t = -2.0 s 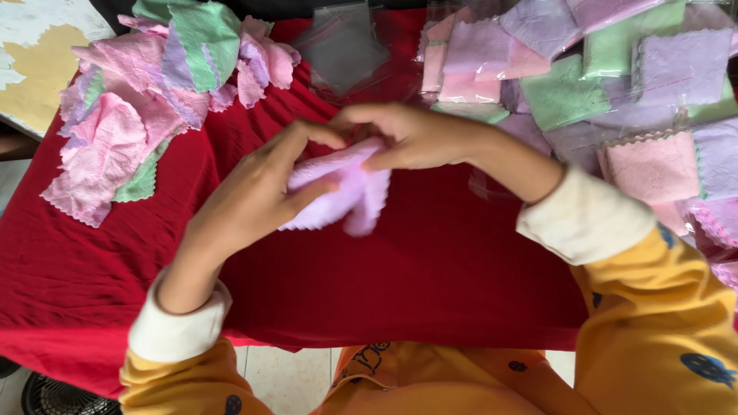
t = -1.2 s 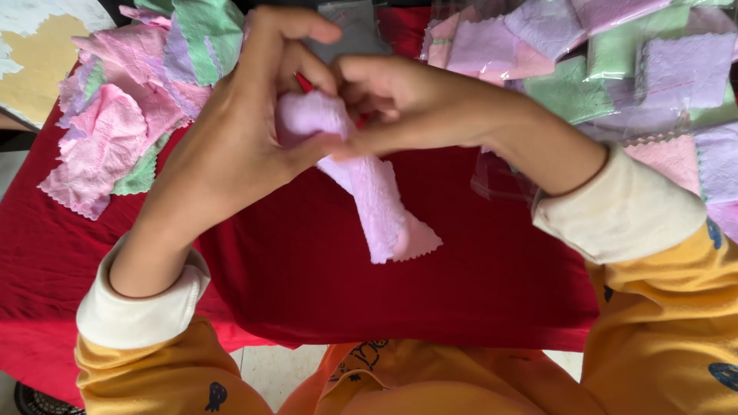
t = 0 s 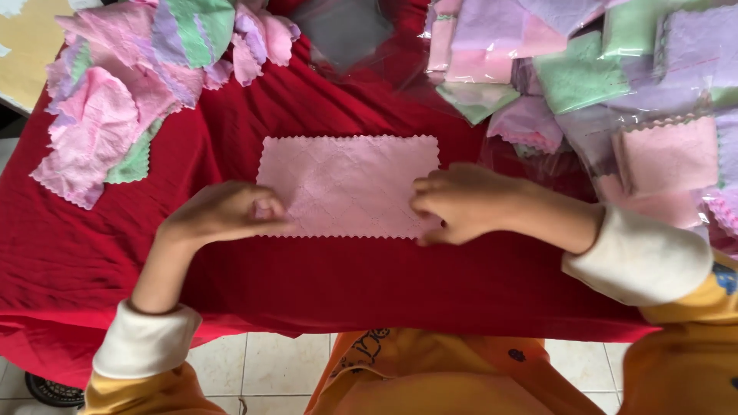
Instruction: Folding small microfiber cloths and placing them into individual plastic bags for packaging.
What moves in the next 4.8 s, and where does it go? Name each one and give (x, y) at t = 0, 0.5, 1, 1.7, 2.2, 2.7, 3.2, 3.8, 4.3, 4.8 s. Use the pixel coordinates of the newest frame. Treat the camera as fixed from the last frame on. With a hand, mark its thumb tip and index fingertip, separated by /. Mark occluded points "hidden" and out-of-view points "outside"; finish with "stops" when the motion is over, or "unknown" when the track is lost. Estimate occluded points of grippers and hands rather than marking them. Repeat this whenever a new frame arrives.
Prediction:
pink and lilac microfiber cloth: (348, 186) (347, 186) (352, 188) (378, 188) (374, 188) (374, 187) (341, 180) (338, 193) stops
left hand: (294, 228)/(282, 221) (338, 182)/(318, 143) (266, 172)/(261, 161) (352, 198)/(341, 204) (366, 189)/(359, 145) (370, 191)/(365, 142) (331, 147)/(326, 145) (324, 150)/(331, 128) (345, 171)/(338, 136) (322, 245)/(314, 223)
right hand: (427, 240)/(433, 223) (368, 200)/(371, 156) (400, 166)/(418, 123) (380, 172)/(367, 153) (396, 242)/(391, 213) (440, 227)/(435, 221) (317, 229)/(310, 230) (347, 162)/(335, 153) (340, 228)/(350, 155) (357, 233)/(335, 176)

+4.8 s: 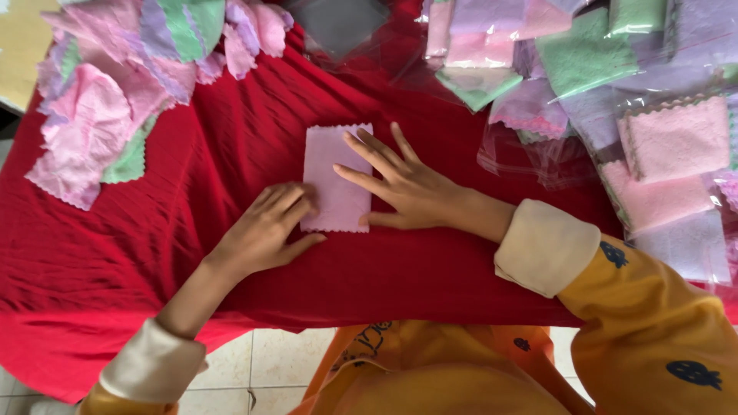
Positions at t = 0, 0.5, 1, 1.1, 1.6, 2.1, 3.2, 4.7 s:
pink and lilac microfiber cloth: (338, 179) (349, 178) (346, 165) (347, 166) (334, 172) (341, 169) (351, 168) (351, 168)
clear plastic bag: hidden hidden hidden hidden hidden hidden (341, 7) (356, 156)
left hand: (322, 238)/(313, 215) (338, 219)/(329, 221) (323, 170)/(323, 166) (323, 165)/(323, 167) (327, 164)/(319, 163) (350, 180)/(336, 137) (357, 46)/(355, 50) (340, 132)/(353, 137)
right hand: (357, 224)/(333, 166) (385, 220)/(361, 197) (360, 154)/(360, 150) (362, 153)/(361, 147) (341, 174)/(319, 143) (340, 188)/(330, 145) (402, 110)/(386, 102) (347, 150)/(339, 135)

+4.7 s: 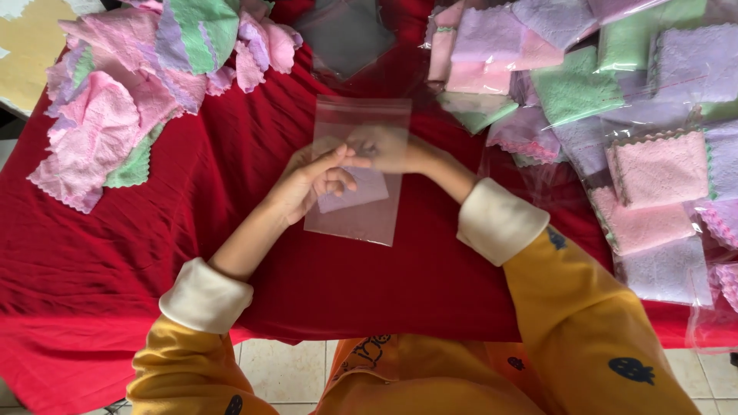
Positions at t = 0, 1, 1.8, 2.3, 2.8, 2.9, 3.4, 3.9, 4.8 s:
pink and lilac microfiber cloth: (354, 187) (402, 62) (397, 133) (403, 143) (400, 155) (394, 152) (386, 164) (366, 160) (362, 195)
clear plastic bag: (357, 171) (384, 191) (381, 199) (379, 202) (373, 206) (370, 203) (360, 210) (355, 196) (357, 187)
left hand: (344, 147)/(355, 152) (372, 184)/(383, 181) (374, 185)/(389, 178) (359, 165)/(387, 171) (371, 174)/(387, 159) (368, 171)/(384, 156) (368, 174)/(377, 165) (357, 164)/(371, 146) (365, 167)/(370, 140)
right hand: (349, 164)/(341, 149) (415, 61)/(420, 49) (406, 143)/(379, 85) (391, 142)/(405, 117) (391, 156)/(379, 124) (390, 157)/(373, 123) (378, 154)/(373, 139) (372, 153)/(380, 141) (366, 185)/(367, 169)

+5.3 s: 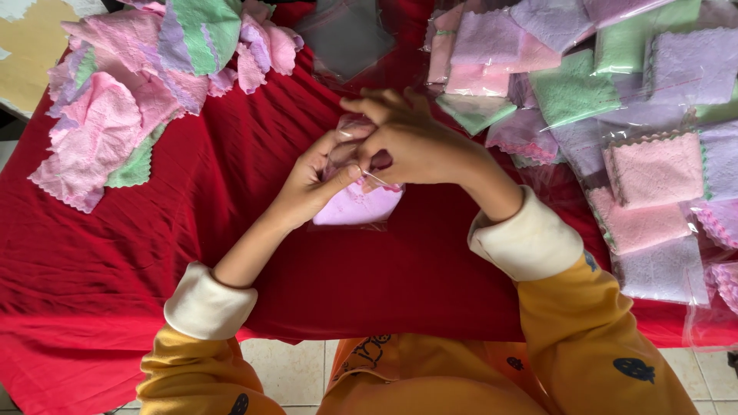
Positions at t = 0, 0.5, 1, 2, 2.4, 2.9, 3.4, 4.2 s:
pink and lilac microfiber cloth: (359, 198) (362, 181) (362, 180) (354, 165) (352, 165) (480, 188) (535, 201) (526, 205)
clear plastic bag: (359, 182) (364, 162) (364, 161) (355, 150) (356, 153) (472, 186) (519, 201) (519, 201)
green and lilac microfiber cloth: (201, 35) (201, 35) (201, 35) (201, 35) (201, 35) (201, 35) (200, 34) (352, 116)
left hand: (361, 167)/(369, 127) (369, 185)/(368, 156) (368, 181)/(368, 144) (364, 172)/(341, 132) (306, 126)/(327, 118) (317, 140)/(319, 130) (214, 67)/(194, 51) (349, 33)/(356, 31)
right hand: (364, 191)/(368, 173) (375, 173)/(381, 168) (372, 177)/(375, 169) (340, 163)/(344, 124) (348, 167)/(345, 127) (440, 214)/(423, 188) (456, 221)/(452, 209) (370, 120)/(403, 21)

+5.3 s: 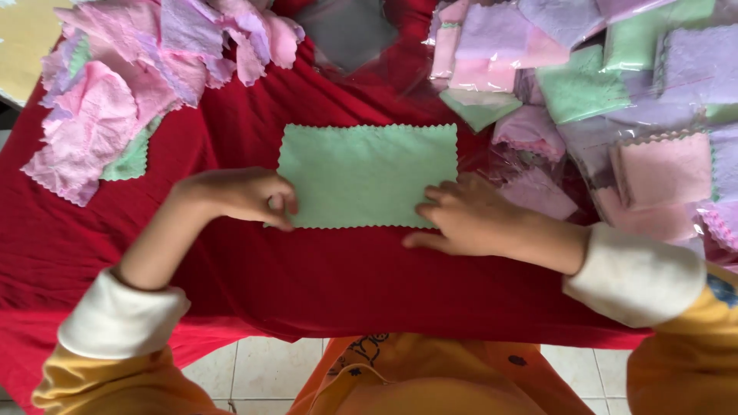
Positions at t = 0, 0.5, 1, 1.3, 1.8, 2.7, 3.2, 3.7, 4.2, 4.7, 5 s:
green and lilac microfiber cloth: (368, 176) (368, 173) (368, 176) (368, 175) (396, 174) (395, 177) (392, 178) (389, 180) (358, 169) (355, 173) (357, 176)
left hand: (295, 227)/(293, 219) (356, 177)/(340, 137) (287, 172)/(270, 161) (286, 206)/(268, 210) (360, 200)/(351, 197) (377, 206)/(361, 202) (379, 191)/(363, 139) (369, 180)/(362, 142) (342, 142)/(329, 142) (337, 131)/(329, 129) (339, 134)/(335, 106)
right hand: (409, 242)/(426, 218) (377, 185)/(379, 145) (420, 150)/(432, 128) (431, 123)/(425, 113) (402, 143)/(393, 133) (369, 130)/(367, 122) (432, 208)/(437, 205) (437, 201)/(433, 200) (341, 216)/(336, 219) (350, 162)/(341, 154) (349, 183)/(354, 140)

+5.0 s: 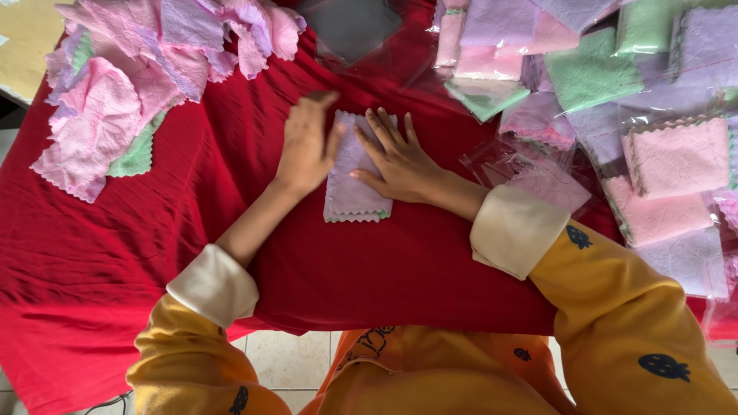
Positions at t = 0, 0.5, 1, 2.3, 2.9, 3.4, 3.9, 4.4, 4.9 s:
clear plastic bag: hidden hidden hidden hidden hidden hidden (353, 14) (391, 100) (370, 129)
left hand: (342, 124)/(337, 96) (366, 174)/(355, 127) (344, 233)/(343, 199) (340, 157)/(336, 161) (346, 157)/(337, 133) (372, 171)/(348, 137) (357, 67)/(354, 72) (388, 150)/(393, 142) (331, 133)/(329, 102)
right hand: (352, 174)/(357, 130) (351, 213)/(356, 154) (386, 219)/(375, 172) (380, 147)/(386, 142) (346, 179)/(344, 153) (359, 179)/(361, 133) (384, 151)/(378, 120) (440, 76)/(414, 102) (387, 123)/(380, 115)

